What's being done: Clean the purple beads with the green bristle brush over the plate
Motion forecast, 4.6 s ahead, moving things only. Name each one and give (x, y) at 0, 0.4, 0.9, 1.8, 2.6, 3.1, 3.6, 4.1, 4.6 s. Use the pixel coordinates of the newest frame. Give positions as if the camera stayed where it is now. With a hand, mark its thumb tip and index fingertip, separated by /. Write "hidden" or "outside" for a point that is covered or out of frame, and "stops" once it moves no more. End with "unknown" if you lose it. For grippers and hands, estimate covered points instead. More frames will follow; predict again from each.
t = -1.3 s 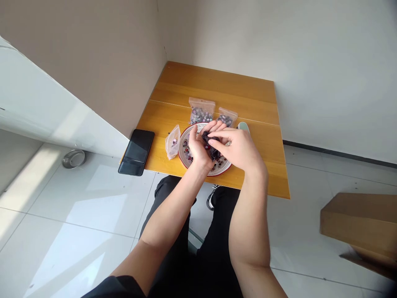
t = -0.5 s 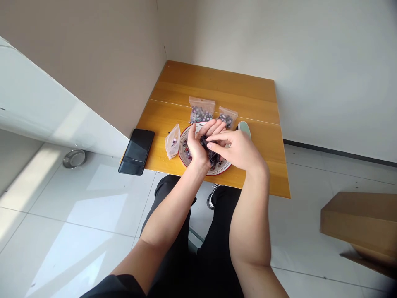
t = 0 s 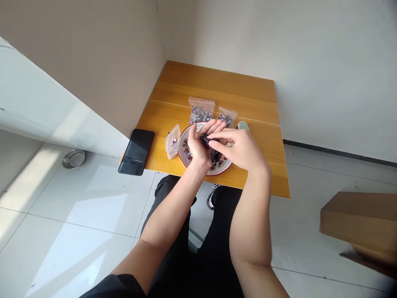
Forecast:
small black cloth: (210, 146) (210, 148) (210, 148) (215, 142) (219, 135) (256, 142) stops
handful of purple and red beads: hidden hidden hidden (206, 144) (207, 144) (211, 148) (165, 131) (149, 127) (164, 138)
left hand: (196, 123)/(214, 118) (195, 123)/(212, 118) (196, 123)/(213, 120) (195, 123)/(211, 118) (196, 124)/(211, 121) (205, 126)/(218, 125) (144, 102)/(161, 95) (128, 91)/(156, 99) (139, 94)/(163, 106)
right hand: (211, 143)/(206, 140) (211, 146)/(206, 144) (211, 146)/(208, 147) (216, 141)/(212, 141) (222, 133)/(217, 128) (262, 133)/(262, 128) (188, 141)/(181, 133) (178, 142)/(174, 144) (176, 140)/(169, 141)

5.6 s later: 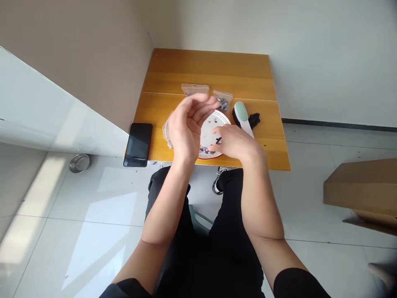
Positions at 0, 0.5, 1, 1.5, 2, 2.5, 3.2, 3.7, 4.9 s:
green and white bristle brush: (243, 118) (243, 118) (243, 118) (243, 118) (243, 118) (243, 118) (240, 116) (241, 99) (207, 124)
handful of purple beads: (218, 140) (218, 142) (218, 142) (219, 140) (216, 133) (211, 131) (204, 129) (204, 126) hidden
left hand: (189, 98)/(208, 99) (203, 111)/(212, 111) (203, 108)/(211, 109) (199, 108)/(207, 110) (201, 111)/(208, 113) (197, 113)/(214, 112) (189, 109)/(208, 102) (178, 111)/(204, 98) (181, 114)/(203, 101)
right hand: (211, 148)/(214, 137) (217, 144)/(212, 146) (220, 143)/(217, 149) (222, 142)/(218, 150) (220, 134)/(213, 138) (206, 133)/(199, 127) (238, 124)/(242, 111) (249, 113)/(250, 95) (219, 133)/(211, 120)

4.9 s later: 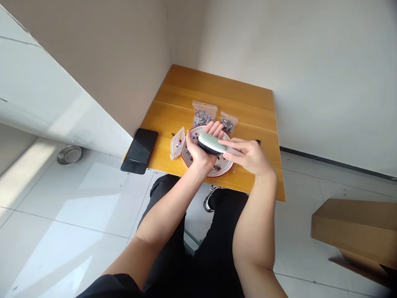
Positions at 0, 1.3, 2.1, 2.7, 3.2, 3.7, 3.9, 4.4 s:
left hand: (190, 129)/(213, 122) (194, 130)/(214, 126) (194, 126)/(212, 122) (191, 124)/(210, 119) (194, 125)/(213, 122) (197, 124)/(214, 123) (192, 123)/(209, 120) (190, 124)/(208, 122)

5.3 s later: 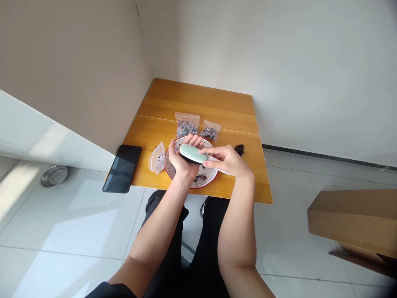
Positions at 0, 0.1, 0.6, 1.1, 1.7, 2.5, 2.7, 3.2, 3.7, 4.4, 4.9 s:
green and white bristle brush: (196, 155) (195, 151) (197, 151) (199, 153) (196, 151) (197, 155) (201, 153) (205, 158) (202, 156) (201, 156) (195, 156)

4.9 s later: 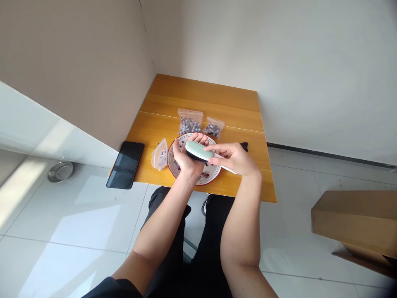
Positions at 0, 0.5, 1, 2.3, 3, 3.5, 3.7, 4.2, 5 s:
green and white bristle brush: (202, 152) (237, 140) (235, 147) (226, 141) stops
small black cloth: (244, 147) (244, 147) (244, 147) (245, 150) (195, 154) (195, 150) (197, 153) (196, 144) (198, 151)
left hand: (177, 137)/(195, 135) (172, 136)/(190, 132) (174, 136)/(191, 132) (177, 136)/(193, 134) (179, 137)/(199, 129) (180, 137)/(200, 129) (178, 137)/(198, 128) (183, 137)/(201, 128) (182, 136)/(205, 127)
right hand: (208, 161)/(203, 151) (234, 138)/(236, 133) (230, 144)/(233, 140) (246, 150)/(244, 145) (196, 155)/(190, 148) (196, 150)/(193, 143) (197, 152)/(193, 145) (199, 143)/(196, 134) (198, 149)/(193, 144)

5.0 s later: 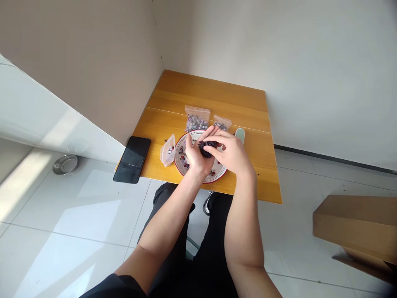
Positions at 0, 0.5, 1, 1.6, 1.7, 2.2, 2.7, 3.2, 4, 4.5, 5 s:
small black cloth: (208, 147) (211, 147) (206, 152) (209, 149) (207, 152) (234, 135) (250, 152) stops
handful of purple beads: hidden hidden hidden hidden hidden (201, 148) (200, 149) (144, 142) (143, 138) (145, 139) (162, 148)
left hand: (190, 132)/(213, 125) (200, 135)/(211, 125) (195, 134)/(210, 127) (195, 135)/(208, 126) (196, 136)/(208, 127) (194, 135)/(206, 126) (194, 133)/(208, 123) (117, 120)/(135, 101) (122, 111)/(149, 107) (125, 108)/(155, 108) (133, 109)/(163, 111)
right hand: (205, 147)/(201, 141) (210, 146)/(207, 140) (204, 149)/(201, 143) (207, 147)/(203, 143) (206, 150)/(201, 145) (235, 133)/(234, 127) (257, 145)/(259, 139) (190, 147)/(177, 138) (174, 148)/(169, 150) stops

